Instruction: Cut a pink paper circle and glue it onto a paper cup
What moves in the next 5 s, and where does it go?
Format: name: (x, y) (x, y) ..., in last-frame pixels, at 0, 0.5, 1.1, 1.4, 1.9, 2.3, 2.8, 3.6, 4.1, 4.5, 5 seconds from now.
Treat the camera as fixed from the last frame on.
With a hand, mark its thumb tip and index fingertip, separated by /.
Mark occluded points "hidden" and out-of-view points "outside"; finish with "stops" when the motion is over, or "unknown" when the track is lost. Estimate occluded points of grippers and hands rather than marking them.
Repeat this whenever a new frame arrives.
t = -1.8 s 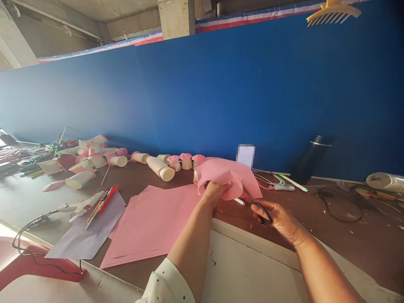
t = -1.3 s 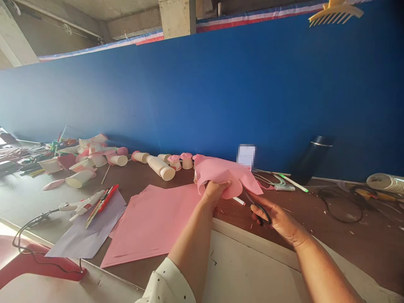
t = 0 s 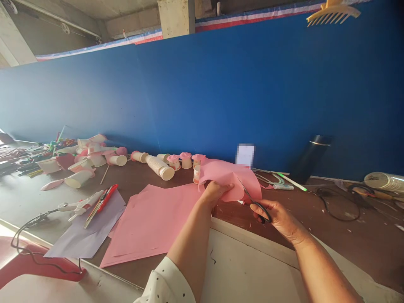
black-handled scissors: (254, 204) (254, 203) (255, 204) (256, 205) (256, 205) (255, 204) (253, 195) (249, 197) (247, 198) (248, 199) (243, 198)
pink paper sheet with curved edges: (232, 178) (231, 178) (232, 178) (232, 178) (232, 178) (232, 178) (236, 174) (235, 172) (244, 170) (246, 172) (247, 175)
right hand: (251, 205)/(250, 212) (252, 205)/(250, 212) (253, 206)/(247, 207) (253, 207)/(247, 206) (253, 207)/(248, 207) (251, 206)/(248, 210) (248, 196)/(244, 198) (243, 198)/(239, 193) (240, 201)/(241, 190) (241, 197)/(241, 190) (236, 200)/(233, 192)

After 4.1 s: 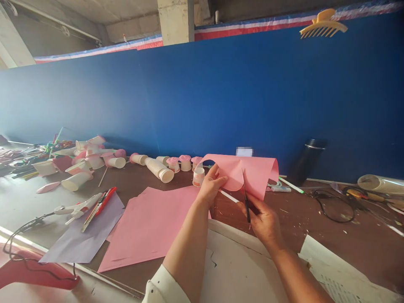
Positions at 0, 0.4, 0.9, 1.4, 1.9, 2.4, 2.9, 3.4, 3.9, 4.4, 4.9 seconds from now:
pink paper sheet with curved edges: (243, 173) (244, 175) (246, 178) stops
right hand: (239, 203)/(240, 192) (240, 200)/(240, 192) (235, 202)/(232, 195) (237, 201)/(233, 197) (238, 201)/(234, 197) (238, 200)/(234, 198) (239, 201)/(236, 197) (240, 201)/(237, 202) (240, 201)/(240, 207) (241, 200)/(242, 209) (241, 199)/(239, 191)

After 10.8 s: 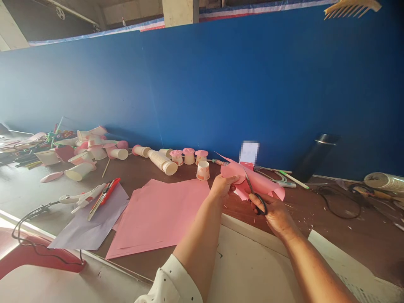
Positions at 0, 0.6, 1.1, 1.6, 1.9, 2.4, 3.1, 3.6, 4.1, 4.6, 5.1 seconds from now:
right hand: (251, 195)/(247, 201) (251, 196)/(248, 201) (248, 197)/(247, 203) (248, 197)/(248, 205) (249, 196)/(248, 204) (249, 197)/(250, 206) (247, 196)/(243, 199) (247, 197)/(245, 203) (248, 197)/(249, 208) stops

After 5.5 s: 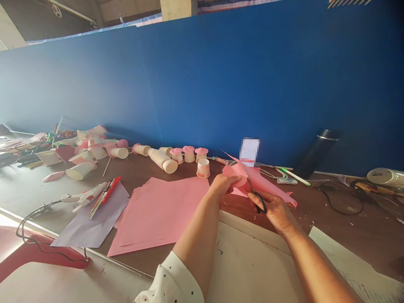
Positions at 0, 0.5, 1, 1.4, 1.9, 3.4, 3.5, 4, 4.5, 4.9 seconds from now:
right hand: (249, 193)/(253, 205) (250, 194)/(253, 205) (250, 194)/(251, 204) (248, 195)/(251, 206) (249, 195)/(252, 205) (249, 195)/(246, 198) (248, 195)/(246, 200) (248, 196)/(249, 203) (249, 196)/(253, 207) (250, 195)/(255, 207)

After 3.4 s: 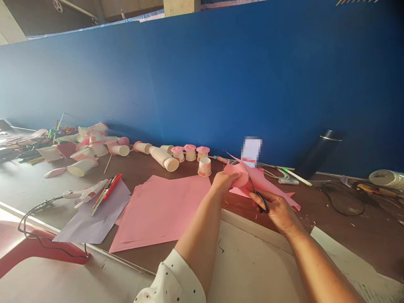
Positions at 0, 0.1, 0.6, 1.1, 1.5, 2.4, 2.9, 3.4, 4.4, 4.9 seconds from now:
right hand: (251, 195)/(248, 197) (250, 195)/(248, 199) (250, 195)/(251, 203) (251, 195)/(255, 206) (252, 195)/(257, 207) (253, 196)/(252, 202) (252, 196)/(251, 200) (252, 193)/(251, 197) stops

